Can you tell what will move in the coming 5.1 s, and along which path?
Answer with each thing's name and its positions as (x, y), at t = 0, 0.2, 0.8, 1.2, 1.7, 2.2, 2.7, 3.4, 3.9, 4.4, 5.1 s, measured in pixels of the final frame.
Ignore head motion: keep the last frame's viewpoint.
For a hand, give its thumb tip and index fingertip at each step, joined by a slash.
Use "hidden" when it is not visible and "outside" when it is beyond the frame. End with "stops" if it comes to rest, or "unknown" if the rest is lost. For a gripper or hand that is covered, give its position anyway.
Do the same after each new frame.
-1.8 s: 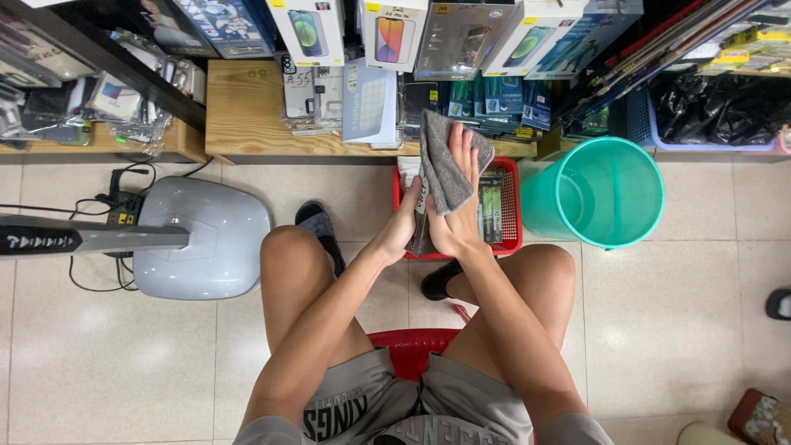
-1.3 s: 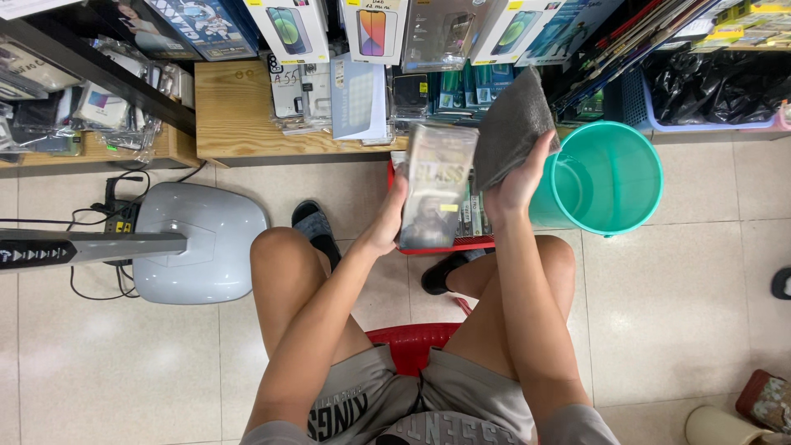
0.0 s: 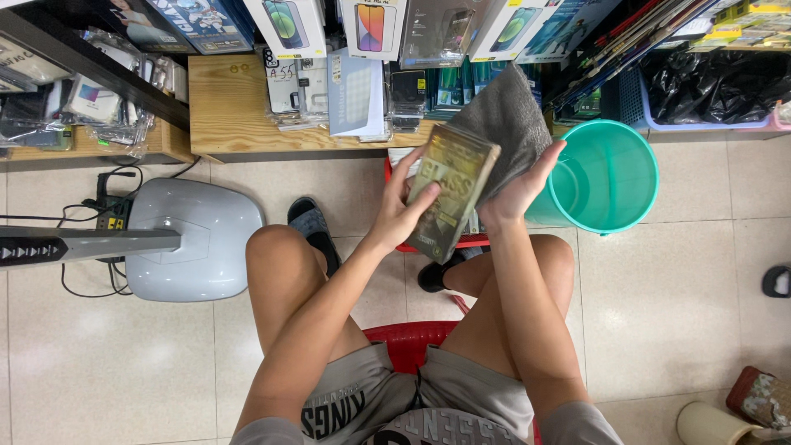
glossy screen protector box labeled GLASS: (450, 190) (396, 147) (366, 148) (408, 200) (438, 199) (365, 148) (413, 187) (405, 183) (414, 169) (390, 145) (359, 140)
gray cleaning cloth: (507, 130) (471, 156) (413, 198) (430, 166) (497, 128) (418, 195) (451, 153) (427, 165) (448, 150) (468, 159) (398, 197)
left hand: (439, 186)/(425, 141) (377, 142)/(361, 118) (358, 138)/(335, 113) (411, 167)/(418, 138) (432, 191)/(426, 150) (341, 130)/(346, 122) (407, 161)/(387, 120) (413, 174)/(417, 160) (409, 176)/(411, 153) (373, 142)/(349, 126) (339, 138)/(350, 144)
right hand: (571, 145)/(515, 105) (523, 154)/(473, 128) (380, 211)/(394, 167) (431, 198)/(433, 142) (533, 138)/(495, 117) (425, 219)/(410, 197) (444, 164)/(438, 162) (422, 209)/(406, 157) (437, 176)/(433, 129) (495, 145)/(466, 144) (402, 218)/(394, 176)

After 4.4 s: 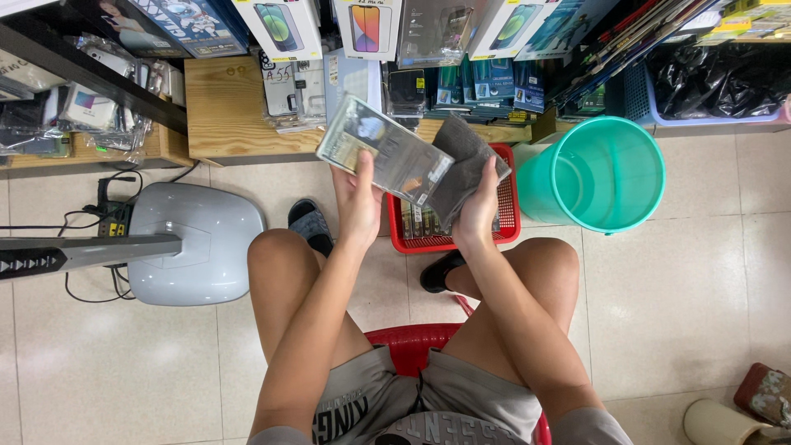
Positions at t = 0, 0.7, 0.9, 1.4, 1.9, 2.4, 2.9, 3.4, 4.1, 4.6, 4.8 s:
glossy screen protector box labeled GLASS: (386, 151) (355, 145) (351, 142) (371, 163) (390, 129) (383, 116) (400, 195) (375, 148) (396, 139) (400, 140) (402, 143)
gray cleaning cloth: (465, 164) (392, 206) (381, 222) (477, 151) (441, 141) (419, 118) (412, 133) (494, 139) (564, 180) (558, 205) (576, 195)
left hand: (367, 149)/(343, 132) (333, 144)/(346, 149) (317, 141)/(337, 153) (366, 159)/(340, 146) (370, 112)/(375, 107) (356, 93)/(389, 103) (397, 141)/(427, 152) (367, 128)/(361, 119) (422, 163)/(373, 116) (424, 168)/(376, 121) (426, 172)/(381, 121)
right hand: (492, 151)/(464, 148) (397, 229)/(388, 186) (390, 239)/(374, 205) (505, 154)/(497, 150) (427, 142)/(424, 138) (429, 156)/(414, 114) (408, 170)/(412, 117) (512, 121)/(512, 130) (582, 167)/(578, 174) (583, 171)/(589, 184) (602, 161)/(626, 148)

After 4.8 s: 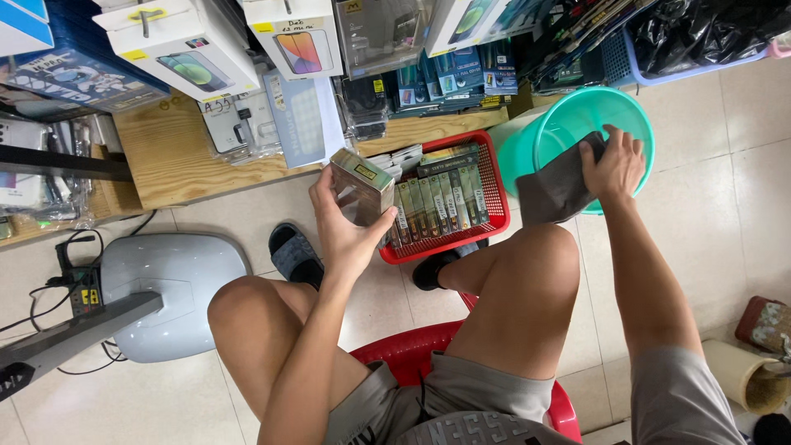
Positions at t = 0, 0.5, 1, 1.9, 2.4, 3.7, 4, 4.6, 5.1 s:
glossy screen protector box labeled GLASS: (361, 188) (372, 194) (375, 200) (371, 196) (376, 201) (382, 202) (382, 211) (389, 145) (400, 157)
gray cleaning cloth: (559, 184) (540, 198) stops
left hand: (394, 214)/(333, 167) (385, 221)/(345, 166) (396, 228)/(362, 170) (383, 218)/(350, 166) (398, 219)/(365, 200) (396, 228)/(373, 173) (400, 229)/(388, 179) (396, 216)/(318, 154) (422, 238)/(373, 171)
right hand: (582, 145)/(606, 127) (436, 175)/(420, 164) (392, 199)/(382, 182) (394, 188)/(383, 181) (393, 190)/(377, 184) (405, 189)/(398, 174) (385, 200)/(374, 170) (442, 157)/(440, 134) (416, 166)/(380, 161)

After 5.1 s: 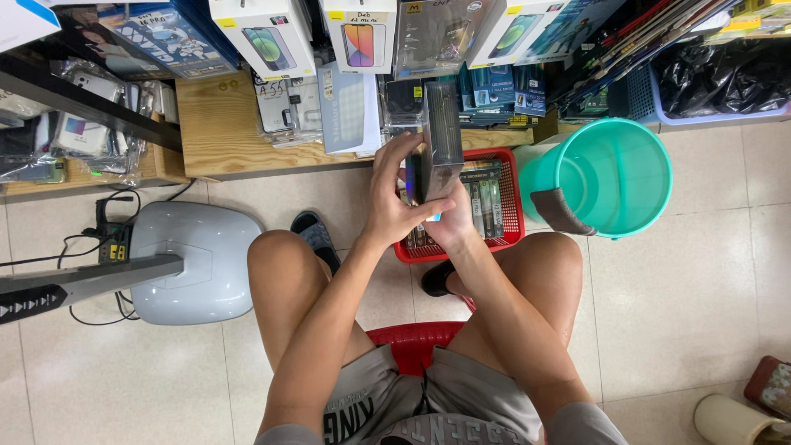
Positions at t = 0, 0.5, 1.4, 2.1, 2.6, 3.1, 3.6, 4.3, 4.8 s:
glossy screen protector box labeled GLASS: (440, 138) (291, 110) (325, 211) (424, 224) (442, 208) (443, 199) (393, 222) stops
stack of white sleeved screen protectors: hidden (403, 168) (452, 135) (504, 119) (493, 115) (485, 118) (471, 127) (463, 127) (461, 137)
red plastic basket of boxes: (459, 205) (459, 205) (459, 205) (459, 205) (459, 205) (459, 205) (446, 207) (423, 205) (423, 208)
left hand: (453, 206)/(419, 139) (328, 160)/(305, 132) (325, 162)/(343, 168) (396, 230)/(398, 216) (427, 204)/(427, 203) (425, 204)/(429, 189) (397, 230)/(379, 223) (377, 204)/(357, 210) (382, 233)/(367, 212)
right hand: (453, 149)/(421, 142) (426, 160)/(430, 147) (489, 134)/(493, 127) (544, 127)/(553, 123) (537, 125)/(547, 122) (528, 127)/(541, 122) (509, 130)/(524, 125) (500, 127)/(516, 123) (496, 133)/(513, 128)

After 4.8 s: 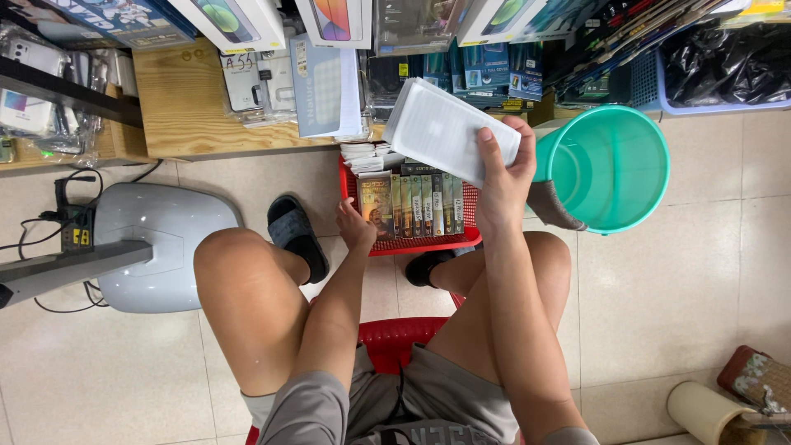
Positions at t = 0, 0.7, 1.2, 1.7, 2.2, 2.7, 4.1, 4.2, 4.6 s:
stack of white sleeved screen protectors: (451, 132) (402, 194) (389, 149) (381, 210) (389, 211) (375, 231) stops
single white protector sleeve: hidden hidden hidden (345, 155) (351, 152) (370, 138) (415, 174) (419, 177) (419, 200)
black glass screen protector: hidden hidden hidden hidden hidden hidden (439, 152) (444, 153) (457, 153)
left hand: (368, 222)/(352, 201) (405, 213)/(393, 193) (375, 168)/(363, 162) (342, 155)/(334, 135) (375, 164)/(364, 140) (398, 155)/(339, 117) (433, 203)/(407, 149) (434, 207)/(410, 153) (437, 228)/(431, 168)
right hand: (490, 130)/(509, 124) (403, 175)/(413, 133) (401, 161)/(401, 150) (386, 211)/(392, 206) (398, 206)/(403, 206) (389, 167)/(392, 160) (452, 151)/(444, 157) (458, 149)/(452, 153) (447, 184)/(436, 145)

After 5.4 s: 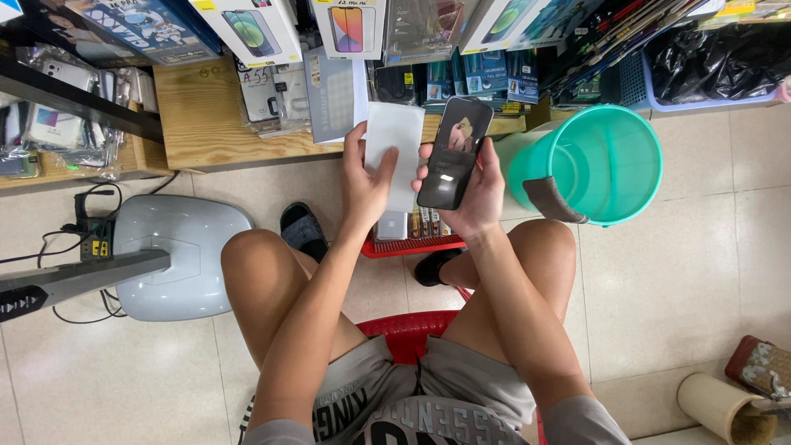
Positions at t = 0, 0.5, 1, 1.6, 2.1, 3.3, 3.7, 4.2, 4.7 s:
black glass screen protector: (454, 153) (439, 161) (436, 165) (435, 162) (444, 145) (451, 154) (457, 163) (449, 171) (448, 178)
left hand: (394, 148)/(372, 121) (395, 142)/(404, 152) (397, 142)/(405, 156) (399, 145)/(405, 159) (378, 151)/(395, 150) (392, 137)/(389, 147) (404, 139)/(400, 149) (421, 143)/(421, 155) (419, 144)/(419, 162)
right hand: (490, 138)/(444, 133) (472, 144)/(425, 144) (467, 146)/(419, 152) (467, 150)/(417, 144) (460, 157)/(443, 138) (448, 146)/(443, 123) (516, 144)/(439, 117) (492, 152)/(415, 149) (492, 158)/(412, 162)

